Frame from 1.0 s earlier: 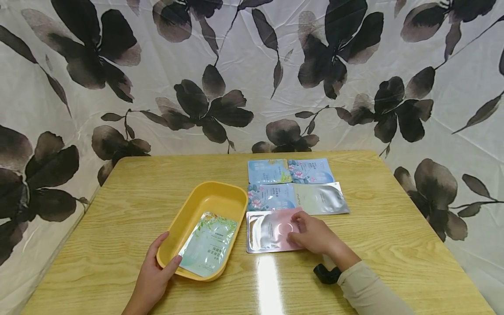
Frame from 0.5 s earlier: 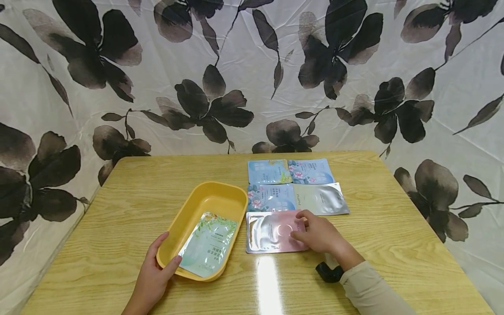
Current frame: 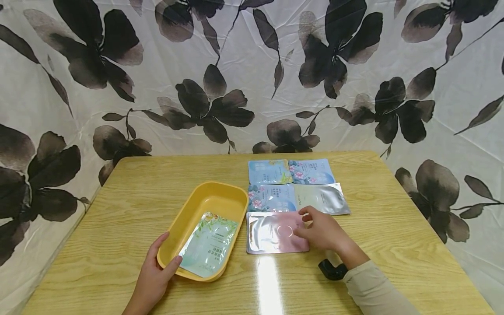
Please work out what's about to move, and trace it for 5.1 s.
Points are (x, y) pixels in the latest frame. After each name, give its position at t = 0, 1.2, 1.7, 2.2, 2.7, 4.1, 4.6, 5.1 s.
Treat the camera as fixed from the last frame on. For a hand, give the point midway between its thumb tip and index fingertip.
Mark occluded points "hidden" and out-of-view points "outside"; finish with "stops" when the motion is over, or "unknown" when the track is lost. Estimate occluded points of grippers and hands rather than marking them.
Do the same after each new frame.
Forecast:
right hand: (287, 222) (249, 210) (220, 207) (206, 212) (204, 219) (200, 223) (195, 231) (201, 235)

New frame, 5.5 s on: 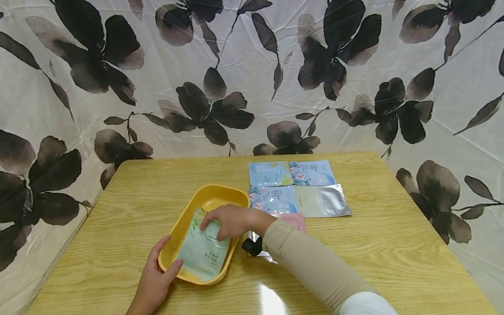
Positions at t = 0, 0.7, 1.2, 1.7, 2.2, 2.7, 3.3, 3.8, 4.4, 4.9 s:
light green face mask packet: (205, 245) (207, 240) (215, 230) (230, 219) (252, 214) (273, 214) (302, 213) (321, 218) (336, 221) (335, 226)
right hand: (205, 234) (210, 228) (220, 218) (236, 209) (258, 205) (277, 207) (306, 210) (324, 213) (339, 218) (338, 223)

